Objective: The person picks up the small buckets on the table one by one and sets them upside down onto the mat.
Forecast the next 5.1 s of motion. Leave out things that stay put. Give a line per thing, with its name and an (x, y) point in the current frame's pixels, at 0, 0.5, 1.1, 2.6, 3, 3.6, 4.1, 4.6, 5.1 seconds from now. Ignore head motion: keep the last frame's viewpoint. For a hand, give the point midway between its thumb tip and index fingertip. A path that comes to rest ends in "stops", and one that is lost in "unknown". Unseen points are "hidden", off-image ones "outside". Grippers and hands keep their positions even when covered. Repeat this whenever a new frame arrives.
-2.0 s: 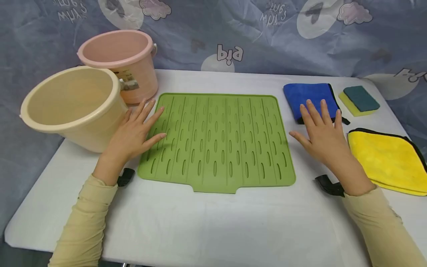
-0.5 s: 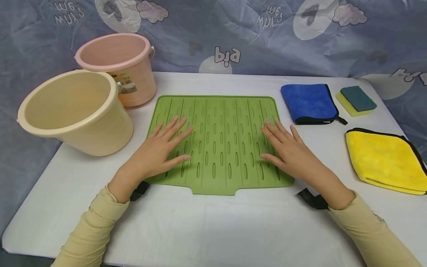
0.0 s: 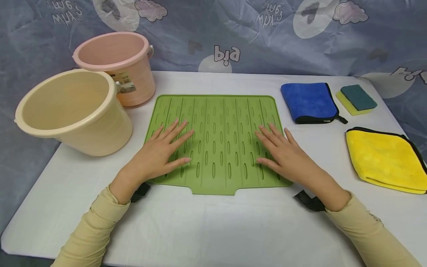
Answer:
cream plastic bucket: (75, 111) (75, 111) (75, 111) hidden hidden (78, 112) (89, 108) (143, 100) (187, 95)

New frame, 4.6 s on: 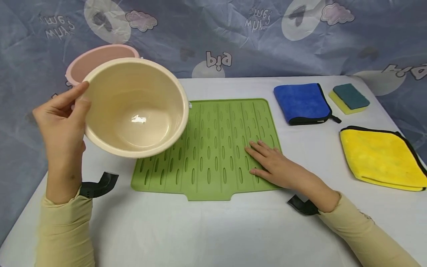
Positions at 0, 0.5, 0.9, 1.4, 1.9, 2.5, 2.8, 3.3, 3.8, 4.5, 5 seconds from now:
cream plastic bucket: (133, 108) (177, 102) (210, 104) (221, 123) (226, 120) (230, 113) (225, 111) (221, 106) (231, 108) (257, 105) (260, 104)
left hand: (87, 91) (135, 80) (172, 79) (191, 94) (202, 103) (194, 76) (206, 67) (207, 69) (230, 96) (263, 118) (260, 115)

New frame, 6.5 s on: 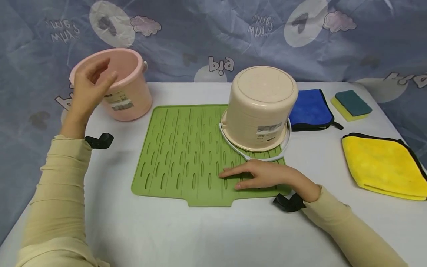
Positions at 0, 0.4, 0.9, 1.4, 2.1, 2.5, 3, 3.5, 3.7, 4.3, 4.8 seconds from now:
pink plastic bucket: (115, 85) (113, 84) (110, 84) (112, 95) (145, 104) (189, 126) (205, 135) (207, 133) (209, 129) (219, 127) (223, 127)
left hand: (118, 66) (132, 80) (121, 80) (84, 71) (96, 67) (133, 83) (157, 94) (155, 93) (156, 92) (171, 96) (184, 112)

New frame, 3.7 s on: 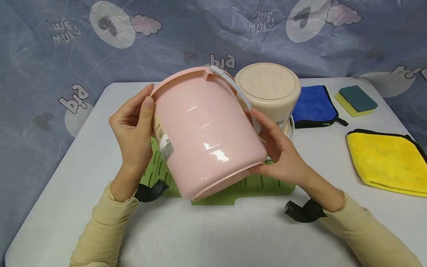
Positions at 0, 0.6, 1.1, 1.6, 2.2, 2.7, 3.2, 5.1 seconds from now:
pink plastic bucket: (207, 132) (214, 129) (218, 128) (227, 135) (229, 139) (230, 138) (234, 130) (230, 131)
left hand: (156, 93) (170, 97) (184, 113) (214, 163) (199, 144) (194, 135) (194, 133) (198, 133)
right hand: (257, 140) (266, 134) (276, 135) (289, 127) (289, 133) (282, 139) (290, 138) unknown

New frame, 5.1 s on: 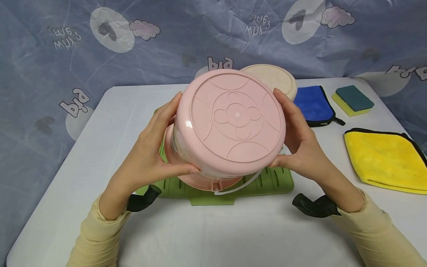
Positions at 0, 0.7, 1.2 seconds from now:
pink plastic bucket: (225, 130) (203, 113) (177, 110)
left hand: (195, 132) (176, 106) (153, 107)

